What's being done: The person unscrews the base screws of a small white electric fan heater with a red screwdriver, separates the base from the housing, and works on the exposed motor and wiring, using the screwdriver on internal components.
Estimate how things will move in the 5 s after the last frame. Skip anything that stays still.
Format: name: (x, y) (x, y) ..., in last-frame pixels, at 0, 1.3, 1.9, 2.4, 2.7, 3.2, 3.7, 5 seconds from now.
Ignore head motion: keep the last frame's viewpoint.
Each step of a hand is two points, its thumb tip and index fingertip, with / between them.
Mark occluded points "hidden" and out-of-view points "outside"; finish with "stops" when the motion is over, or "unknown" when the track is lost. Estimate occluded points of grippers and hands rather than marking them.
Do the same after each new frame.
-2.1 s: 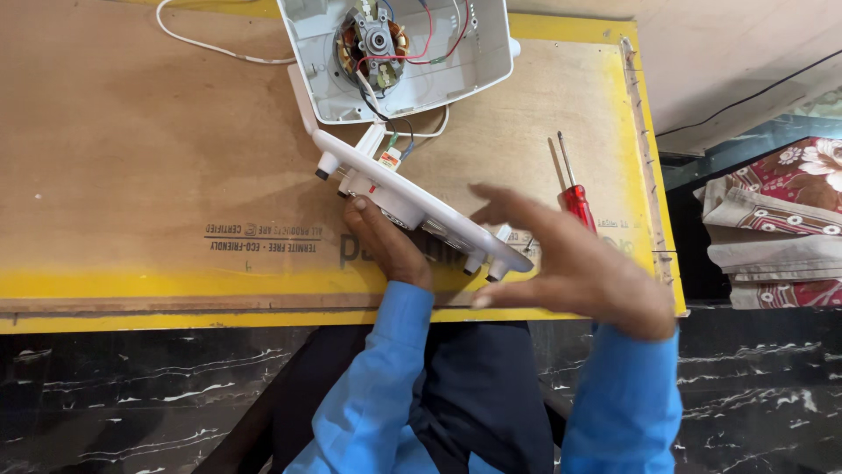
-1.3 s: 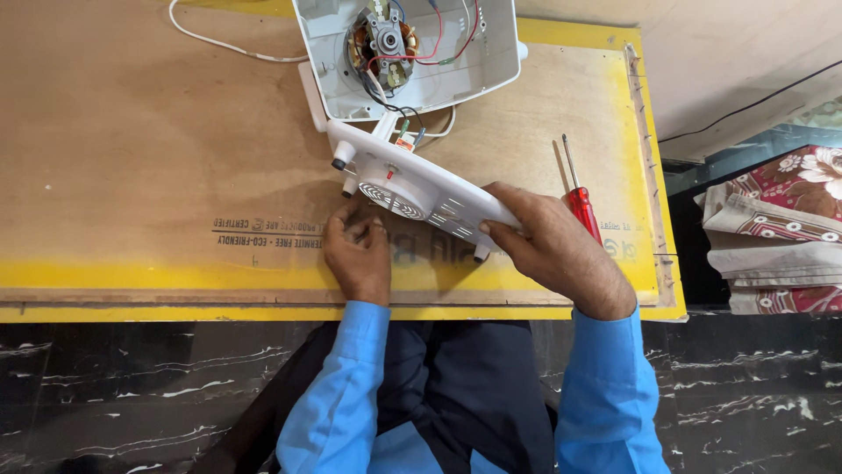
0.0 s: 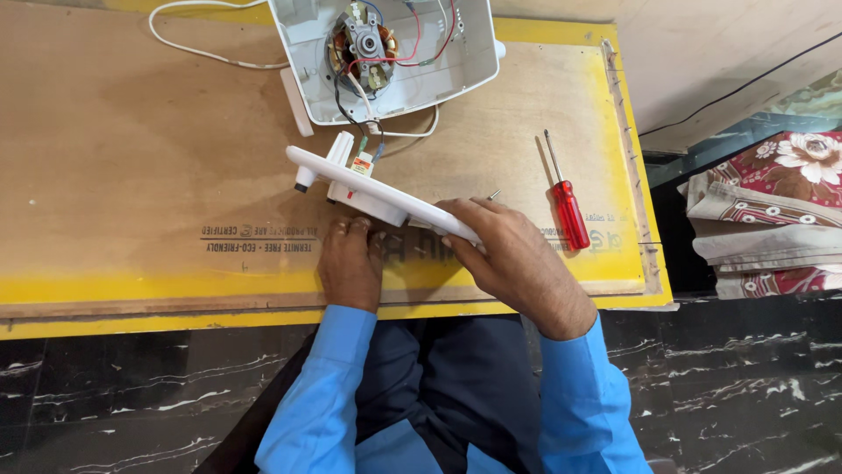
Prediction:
small metal screw: hidden hidden (445, 273) (466, 292) (494, 238) (523, 184) stops
small dark metal screw: (520, 241) (520, 241) (520, 241) (520, 241) (520, 241) (512, 243) (506, 244) (520, 193)
left hand: (378, 237)/(367, 224) (404, 268)/(401, 263) (437, 278)/(432, 262) (469, 295)/(461, 274) (409, 279)/(418, 277) (347, 252)/(355, 254) (344, 242)/(352, 253) (350, 244)/(358, 251)
right hand: (448, 240)/(437, 211) (463, 236)/(455, 204) (451, 264)/(456, 204) (478, 310)/(474, 291) (536, 235)/(536, 229) (526, 186)/(532, 181) (509, 246)/(513, 240) (485, 212)/(490, 198)

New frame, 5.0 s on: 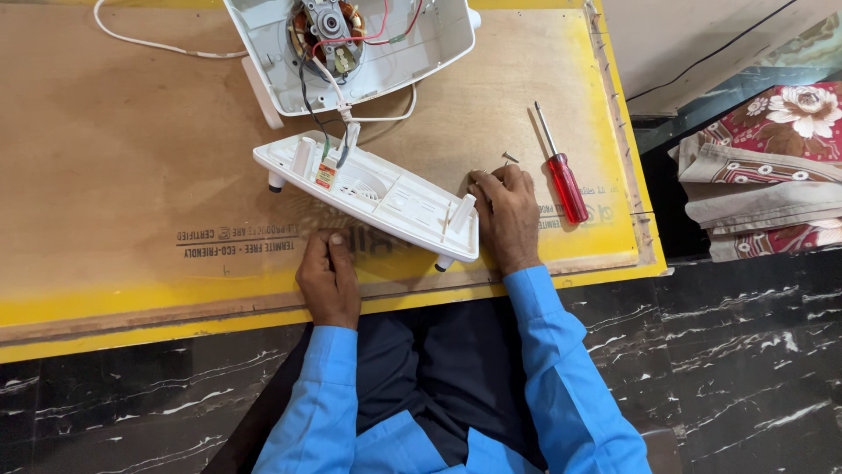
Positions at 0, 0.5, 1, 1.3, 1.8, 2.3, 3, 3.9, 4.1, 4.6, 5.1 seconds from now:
white plastic base plate: (371, 192) (371, 192) (371, 192) (371, 192) (371, 192) (375, 191) (392, 162) (393, 164) (392, 162) (390, 166) (397, 188)
white housing with motor: (350, 39) (350, 39) (350, 39) (350, 39) (350, 39) (350, 39) (350, 39) (356, 26) (360, 27) (365, 32) (386, 56)
small silver screw: (472, 176) (484, 171) (493, 166) stops
left hand: (336, 233)/(346, 239) (336, 234)/(345, 240) (336, 233)/(346, 238) (336, 234)/(345, 239) (304, 219)/(264, 195) (311, 176)/(271, 129) (319, 191)/(292, 174) (314, 196)/(295, 173) (310, 193)/(291, 169) (312, 196)/(290, 168) (308, 221)/(299, 203)
right hand: (473, 189)/(476, 174) (498, 180)/(497, 176) (501, 192)/(503, 182) (499, 191)/(501, 181) (502, 227)/(502, 202) (470, 238)/(469, 203) (481, 151)/(478, 121) (463, 32)/outside (465, 38)/outside (468, 71)/(463, 32) (492, 105)/(484, 71)

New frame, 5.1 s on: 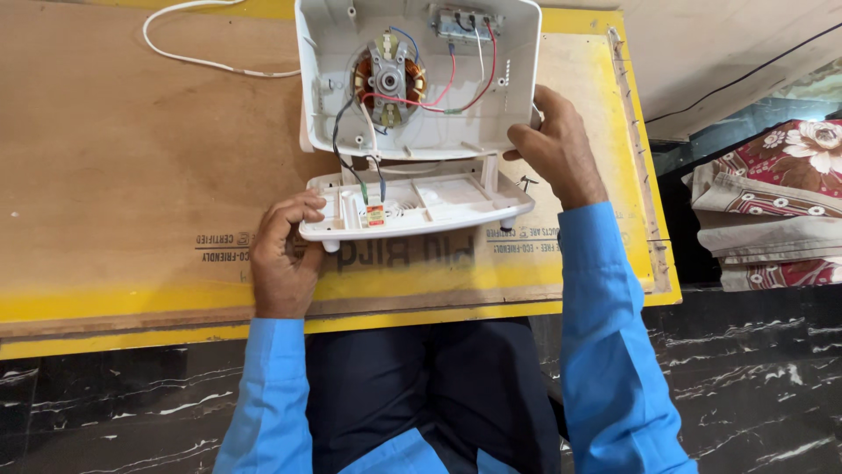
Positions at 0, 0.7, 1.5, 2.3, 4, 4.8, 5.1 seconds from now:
white plastic base plate: (416, 207) (430, 224) (439, 228) stops
white housing with motor: (416, 78) (435, 86) (428, 88) (428, 88) (428, 88) (426, 89) (426, 94)
red-handled screwdriver: (577, 193) (577, 193) (577, 193) (593, 198) (605, 202) (627, 207) (663, 183)
left hand: (325, 235)/(318, 217) (331, 240)/(330, 216) (342, 254)/(342, 214) (306, 162)/(306, 144) unknown
right hand: (515, 130)/(508, 96) (532, 135)/(522, 105) (582, 183)/(598, 162) (592, 217)/(603, 219) (598, 225)/(608, 224) (632, 236)/(633, 227) (684, 219)/(683, 206)

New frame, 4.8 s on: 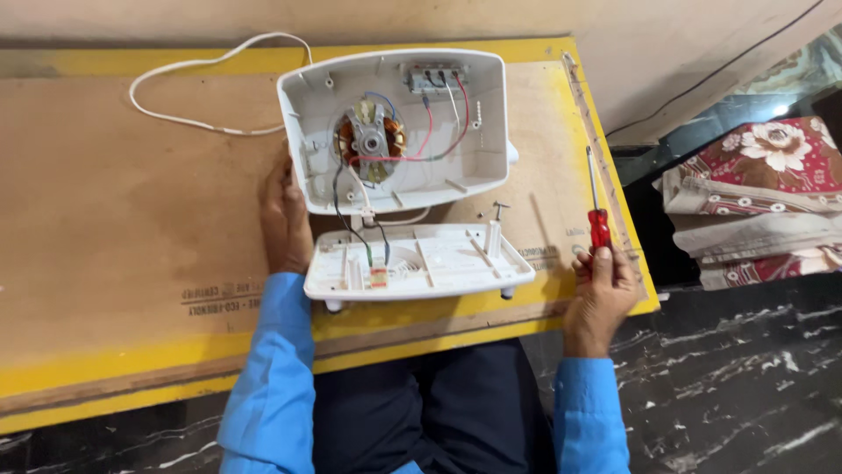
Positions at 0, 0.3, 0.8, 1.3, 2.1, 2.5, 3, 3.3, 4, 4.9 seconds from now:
red-handled screwdriver: (599, 221) (626, 201) (569, 145) (548, 138) (532, 102) (524, 107) (519, 102) (524, 95) (486, 50) (513, 34)
left hand: (292, 191)/(286, 157) (311, 199)/(288, 162) (315, 198)/(291, 169) (314, 200)/(291, 170) (316, 191)/(291, 160) (322, 189)/(294, 162) (317, 188)/(296, 163) (321, 192)/(292, 154) stops
right hand: (607, 249)/(608, 240) (649, 233)/(648, 220) (592, 151)/(605, 134) (555, 143)/(569, 123) (531, 120)/(551, 88) (522, 122)/(542, 95) (518, 115)/(537, 86) (522, 107)/(543, 80) (486, 65)/(513, 32) (514, 42)/(547, 13)

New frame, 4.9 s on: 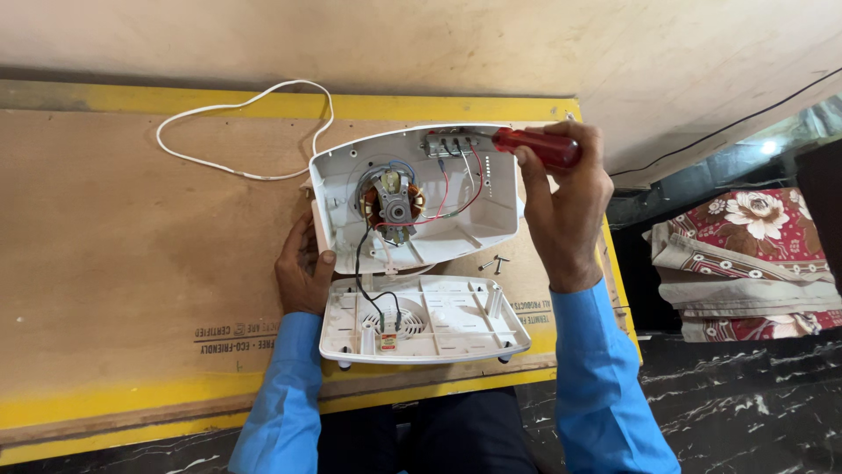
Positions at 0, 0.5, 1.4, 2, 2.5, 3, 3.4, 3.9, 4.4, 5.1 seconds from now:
red-handled screwdriver: (520, 142) (476, 204) (471, 233) (488, 248) (449, 258) (461, 265) (458, 266) (460, 269) (455, 274) (463, 268)
right hand: (520, 149)/(551, 129) (483, 221)/(512, 196) (475, 246)/(500, 222) (494, 261)/(523, 240) (454, 274)/(483, 252) (465, 280)/(493, 258) (465, 281)/(492, 261) (466, 283)/(492, 263) (462, 285)/(484, 265) (466, 282)/(486, 259)

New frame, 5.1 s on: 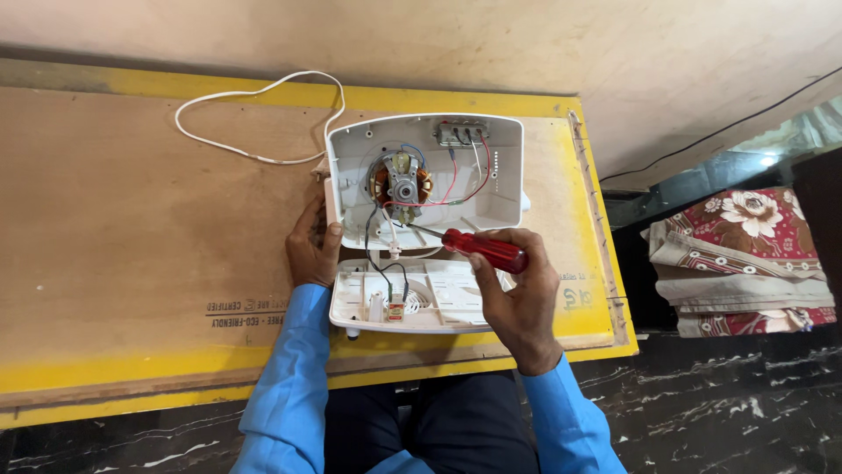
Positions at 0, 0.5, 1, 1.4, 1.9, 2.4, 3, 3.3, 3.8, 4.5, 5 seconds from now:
red-handled screwdriver: (468, 245) (464, 251) (449, 252) (434, 254) (431, 252) (398, 241) (389, 235) (395, 235) (388, 228) (478, 230) (476, 215)
right hand: (471, 258)/(491, 236) (474, 262)/(496, 239) (454, 265)/(474, 241) (435, 268)/(454, 244) (431, 266)/(450, 242) (396, 257)/(403, 228) (394, 254)/(392, 222) (404, 252)/(407, 222) (394, 254)/(387, 222) (495, 246)/(511, 222) (489, 230)/(504, 210)

